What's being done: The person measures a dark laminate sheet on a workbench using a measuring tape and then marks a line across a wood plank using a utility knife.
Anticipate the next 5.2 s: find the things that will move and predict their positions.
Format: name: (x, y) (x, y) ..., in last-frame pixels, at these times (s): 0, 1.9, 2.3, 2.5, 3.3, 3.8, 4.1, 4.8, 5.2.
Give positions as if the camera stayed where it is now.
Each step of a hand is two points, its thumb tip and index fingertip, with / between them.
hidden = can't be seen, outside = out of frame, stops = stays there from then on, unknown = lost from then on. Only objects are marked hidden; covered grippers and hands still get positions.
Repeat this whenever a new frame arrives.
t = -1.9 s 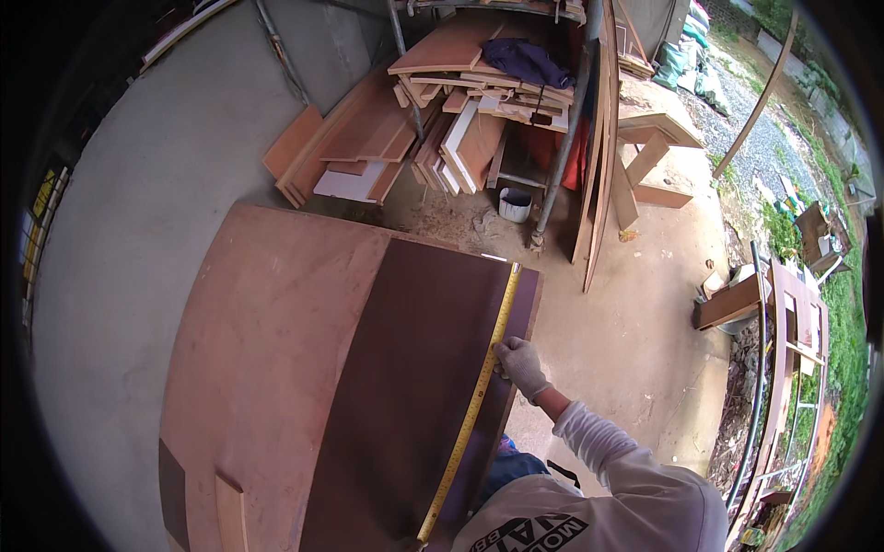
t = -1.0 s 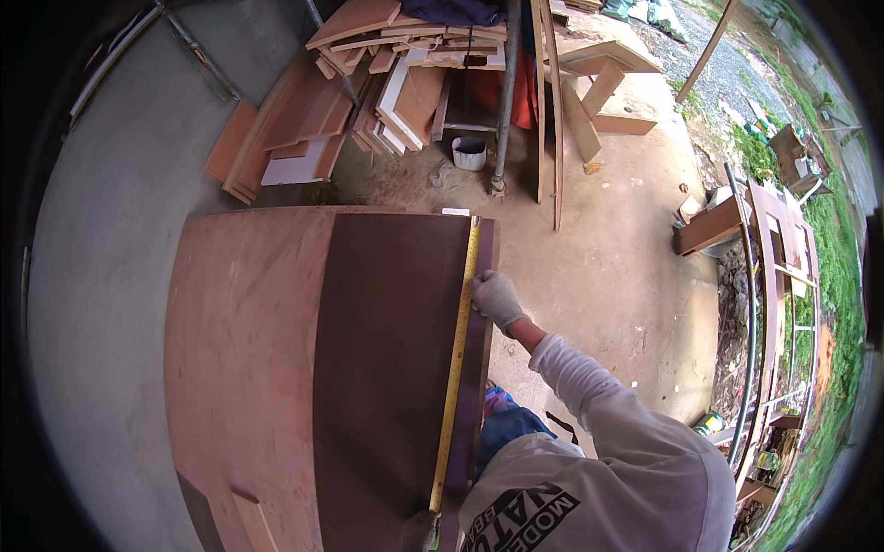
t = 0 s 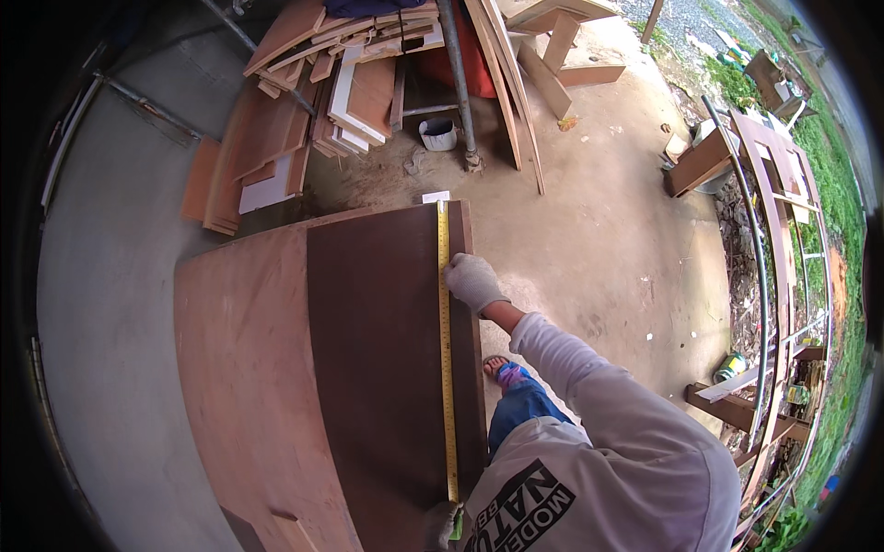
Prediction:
green tape measure with yellow blade: (456, 523) (449, 525) (391, 514) (420, 510) (392, 539) (397, 532) (406, 536) (459, 526) (463, 529)
large dark laminate sheet: (395, 379) (395, 379) (395, 379) (395, 379) (403, 428) (417, 434) (413, 440) (400, 386) (400, 386)
left hand: (457, 505)/(459, 509) (433, 517)/(431, 514) (378, 497)/(384, 497) (424, 493)/(421, 494) (376, 525)/(378, 522) (383, 521)/(386, 522) (389, 522)/(390, 519) (457, 510)/(459, 509) (463, 508)/(465, 508)
right hand: (447, 265)/(455, 272) (446, 283)/(450, 276) (449, 299)/(447, 280) (446, 279)/(447, 262) (351, 455)/(335, 445) (344, 447)/(335, 434) (338, 437)/(332, 427) (445, 301)/(443, 288) (460, 253)/(465, 239)

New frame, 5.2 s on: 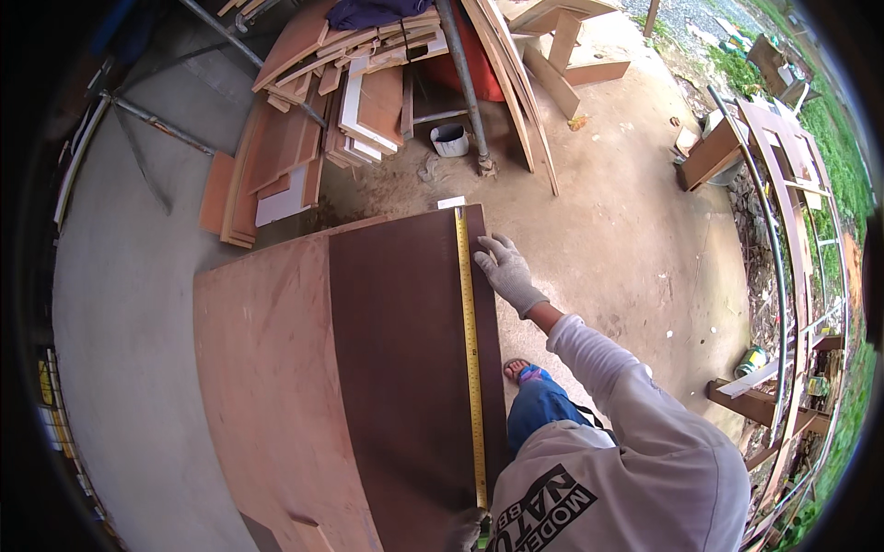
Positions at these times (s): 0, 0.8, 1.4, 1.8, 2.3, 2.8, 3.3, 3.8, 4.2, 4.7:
green tape measure with yellow blade: (483, 530) (482, 532) (481, 530) (478, 529) (473, 530) (477, 530) (426, 531) (394, 527) stops
left hand: (484, 509)/(485, 509) (481, 506)/(483, 507) (482, 504)/(485, 505) (482, 503)/(483, 504) (484, 504)/(488, 506) (487, 503)/(490, 507) (431, 508)/(435, 509) (403, 507)/(406, 509) stops
right hand: (479, 256)/(484, 241) (472, 223)/(478, 227) (469, 226)/(476, 227) (466, 232)/(475, 226) (455, 295)/(451, 267) (457, 291)/(458, 267) (372, 327)/(371, 314) (360, 332)/(362, 318) stops

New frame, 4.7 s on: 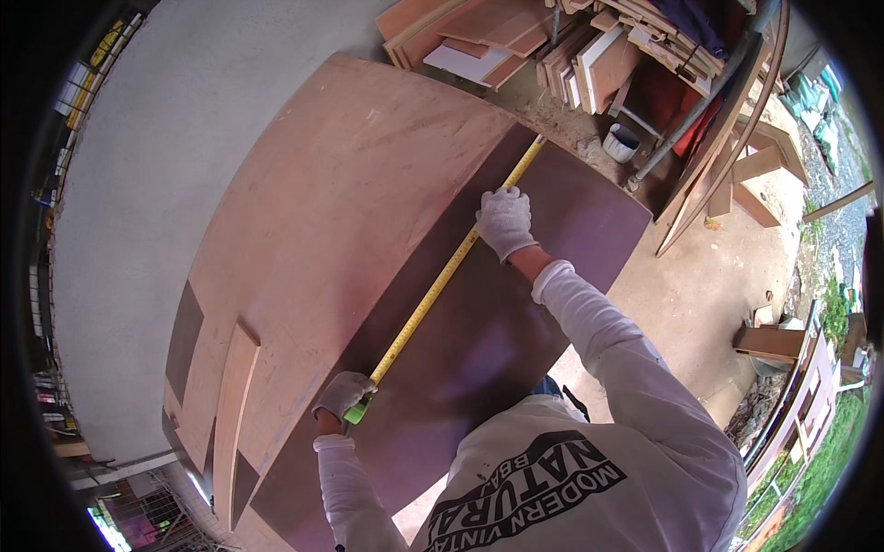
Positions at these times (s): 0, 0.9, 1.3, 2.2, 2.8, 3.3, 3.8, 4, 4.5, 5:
green tape measure with yellow blade: (358, 407) (354, 413) (350, 414) (353, 413) (345, 407) (350, 402) (357, 412) (334, 453) (282, 519) (289, 520)
left hand: (371, 392)/(371, 396) (368, 394)/(366, 398) (367, 392)/(365, 393) (366, 395)/(366, 393) (363, 388)/(361, 389) (362, 385)/(361, 387) (364, 407)/(361, 405) (342, 441)/(341, 438) (286, 504)/(288, 505) (286, 503)/(290, 506)
right hand: (477, 217)/(488, 209) (480, 197)/(491, 191) (462, 219)/(471, 205) (405, 318)/(388, 281) (400, 314)/(392, 285) (398, 304)/(391, 284) (421, 304)/(401, 269) (427, 296)/(404, 263) (441, 278)/(414, 251) (441, 275)/(413, 252)

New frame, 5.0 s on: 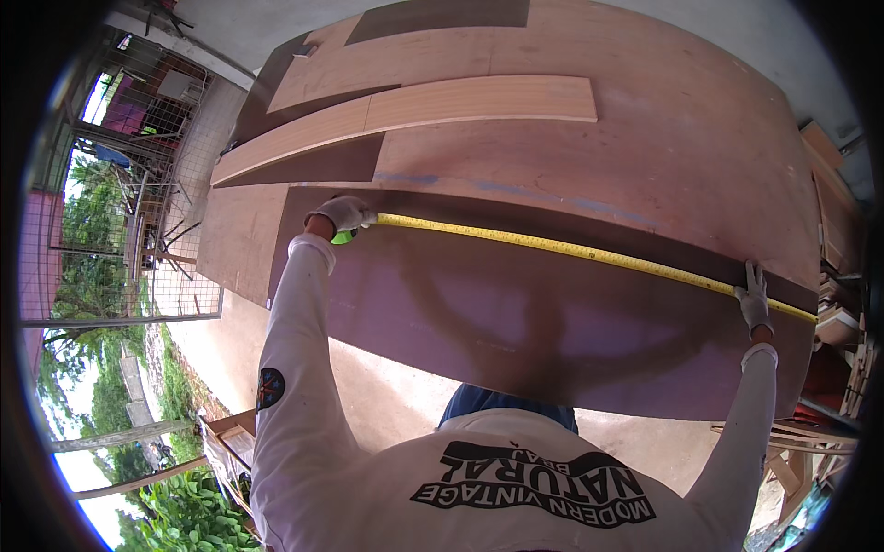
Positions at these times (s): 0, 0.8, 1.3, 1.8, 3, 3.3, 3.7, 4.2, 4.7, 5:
green tape measure with yellow blade: (343, 235) (362, 235) (366, 234) (374, 227) (299, 217) (301, 223) (288, 221) (279, 222) (263, 217) (268, 220)
left hand: (374, 219)/(366, 225) (389, 218)/(374, 223) (387, 225)/(373, 223) (398, 215)/(399, 210) (321, 210)/(313, 215) (324, 213)/(316, 217) (306, 211)/(303, 214) (295, 211)/(291, 215) (282, 209)/(278, 211) (287, 208)/(283, 212)
right hand: (738, 290)/(749, 260) (742, 292)/(752, 261) (741, 292)/(752, 263) (528, 241)/(543, 198) (408, 225)/(417, 182) (413, 226)/(422, 182) (423, 229)/(434, 181) (426, 231)/(439, 183) unknown

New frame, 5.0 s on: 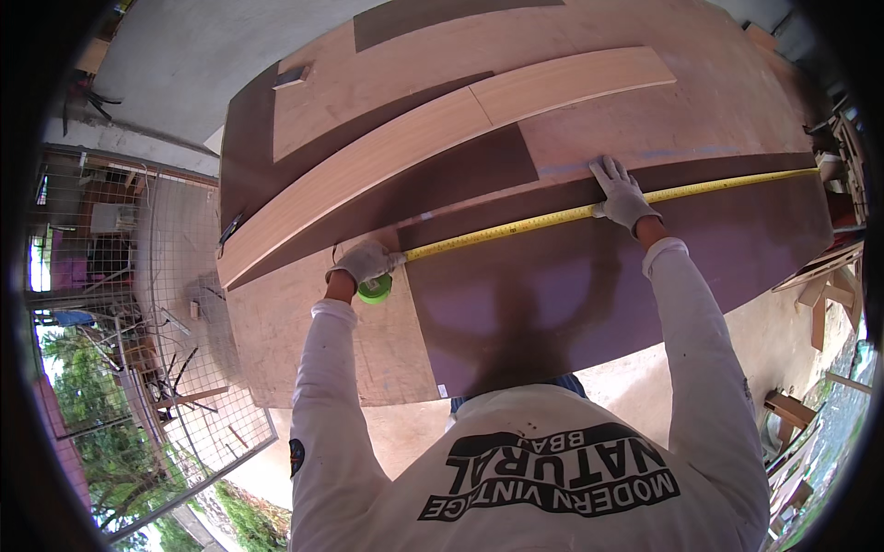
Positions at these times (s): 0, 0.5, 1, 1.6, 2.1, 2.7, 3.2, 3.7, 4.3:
green tape measure with yellow blade: (374, 286) (377, 286) (388, 284) (420, 281) (423, 265) (442, 258) hidden hidden (404, 282)
black utility knife: (231, 228) (231, 228) (231, 228) (231, 228) (231, 228) (231, 228) (236, 235) (217, 238) (605, 321)
left hand: (405, 257)/(389, 268) (414, 256)/(396, 254) (415, 257)/(396, 242) (424, 250)/(412, 235) (429, 239)/(433, 241) (448, 223)/(446, 222) (440, 237)/(436, 234) (424, 247)/(418, 241) (422, 252)/(409, 229)

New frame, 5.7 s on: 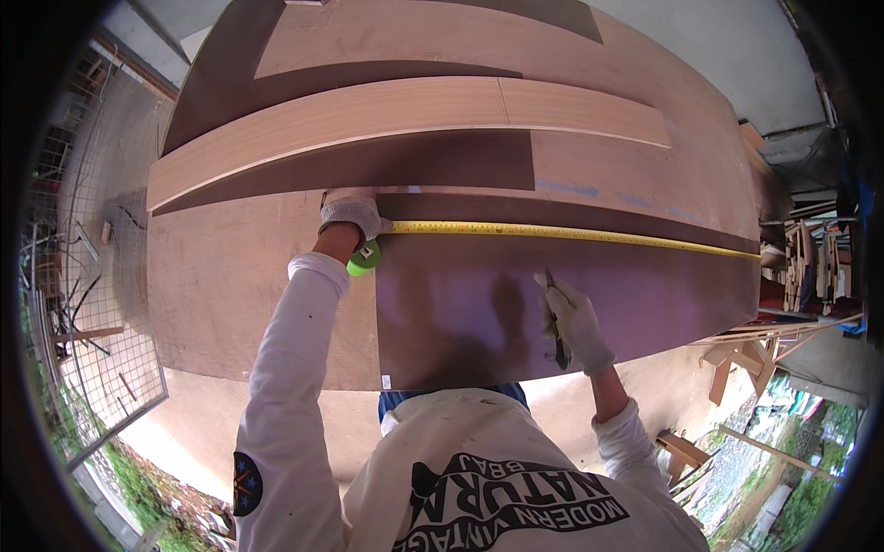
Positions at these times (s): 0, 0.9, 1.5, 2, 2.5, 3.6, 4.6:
green tape measure with yellow blade: (363, 257) (363, 258) (361, 258) (363, 257) (358, 257) (426, 252) (432, 249)
black utility knife: (557, 320) (499, 207) (501, 203) (466, 210) stops
left hand: (388, 228)/(383, 193) (382, 228)/(371, 195) (382, 228)/(368, 197) (382, 233)/(369, 202) (389, 235)/(367, 225) (451, 225)/(426, 222) (452, 221)/(430, 218)
right hand: (550, 293)/(541, 280) (478, 217)/(481, 216) (480, 219)/(481, 218) (467, 222)/(475, 218) stops

